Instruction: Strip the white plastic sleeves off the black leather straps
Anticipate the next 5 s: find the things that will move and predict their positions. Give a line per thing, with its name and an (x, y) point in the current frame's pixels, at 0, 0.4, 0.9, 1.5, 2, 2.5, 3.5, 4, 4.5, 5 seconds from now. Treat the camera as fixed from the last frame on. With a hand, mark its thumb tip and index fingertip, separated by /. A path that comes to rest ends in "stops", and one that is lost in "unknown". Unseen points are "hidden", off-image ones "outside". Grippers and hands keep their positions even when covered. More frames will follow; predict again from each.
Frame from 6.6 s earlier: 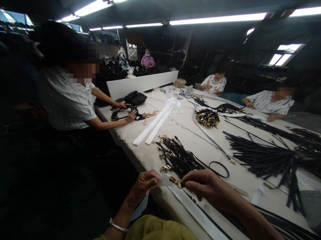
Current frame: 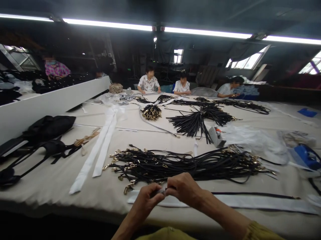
black leather strap with gold clasps: (166, 189) (157, 196) (139, 191) (115, 184) (102, 169) (116, 155) (170, 169) (149, 130) (137, 107) (141, 102)
white plastic sleeve: (162, 190) (147, 202) (125, 225) outside outside outside (170, 169) (149, 130) (137, 107) (141, 102)
left hand: (164, 196)/(163, 197) (150, 202)/(149, 213) (140, 210)/(144, 218) outside (40, 209)/(65, 215) (65, 212)/(78, 213) unknown
right hand: (167, 192)/(170, 193) (167, 198)/(166, 196) (147, 218)/(149, 212) (117, 137)/(129, 129) (58, 223)/(85, 185) (116, 140)/(130, 135) (175, 148)/(176, 152) unknown

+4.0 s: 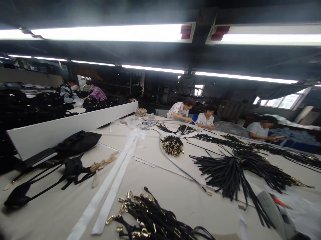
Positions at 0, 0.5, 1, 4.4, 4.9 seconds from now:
black leather strap with gold clasps: (176, 175) (162, 138) (167, 133) hidden hidden
white plastic sleeve: (176, 175) (162, 138) (167, 133) hidden hidden
bunch of white plastic sleeves: (302, 205) (302, 205) (302, 205) (305, 153) (205, 153)

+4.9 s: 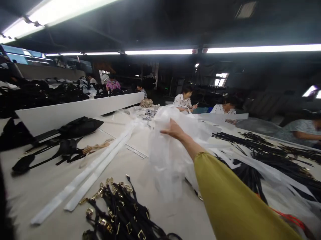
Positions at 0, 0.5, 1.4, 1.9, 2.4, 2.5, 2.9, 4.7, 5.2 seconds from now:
bunch of white plastic sleeves: (173, 150) (139, 159) stops
right hand: (163, 131)/(167, 120) outside outside outside outside outside outside outside outside

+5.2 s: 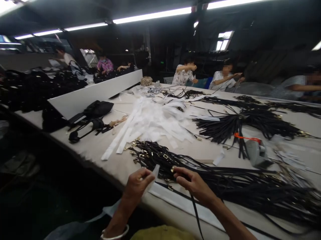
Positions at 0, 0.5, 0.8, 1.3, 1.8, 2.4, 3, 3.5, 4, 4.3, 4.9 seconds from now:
black leather strap with gold clasps: (194, 203) (206, 218) (197, 210) (199, 198) (184, 181) (204, 207) (214, 199) (189, 181) (188, 178) (194, 182) (208, 194)
white plastic sleeve: (152, 179) (174, 186) (173, 178) (161, 180) (158, 179) (158, 180) (158, 183) (183, 178) (181, 174) (180, 175) (187, 179)
left hand: (150, 176)/(147, 181) (185, 180)/(178, 180) (181, 171)/(176, 178) (176, 166)/(173, 173) (166, 163)/(168, 178) (174, 172)/(178, 176) (176, 176)/(179, 175) (186, 188)/(190, 178) (181, 174)/(182, 174) (179, 174)/(180, 175) (188, 182)/(188, 178)
right hand: (176, 177)/(173, 170) (186, 181)/(186, 184) (187, 171)/(190, 183) (192, 165)/(190, 168) (186, 162)/(182, 162) (186, 175)/(182, 176) (199, 179)/(197, 185) (193, 186)/(191, 186) (188, 181)/(185, 182) (200, 183)/(200, 191) (197, 180)/(198, 193)

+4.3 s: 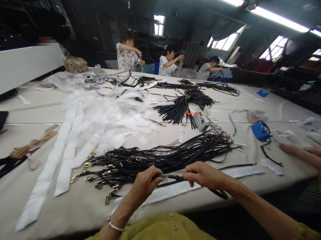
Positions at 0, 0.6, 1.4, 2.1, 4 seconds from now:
black leather strap with gold clasps: (178, 178) (194, 185) (200, 213) (198, 182) hidden
white plastic sleeve: (163, 178) (172, 180) outside (184, 238) hidden
left hand: (161, 177)/(162, 177) (174, 183)/(173, 178) (192, 216)/(191, 223) (182, 191)/(177, 197) unknown
right hand: (184, 177)/(185, 184) (184, 178)/(186, 188) (202, 210)/(200, 208) (208, 178)/(209, 174) unknown

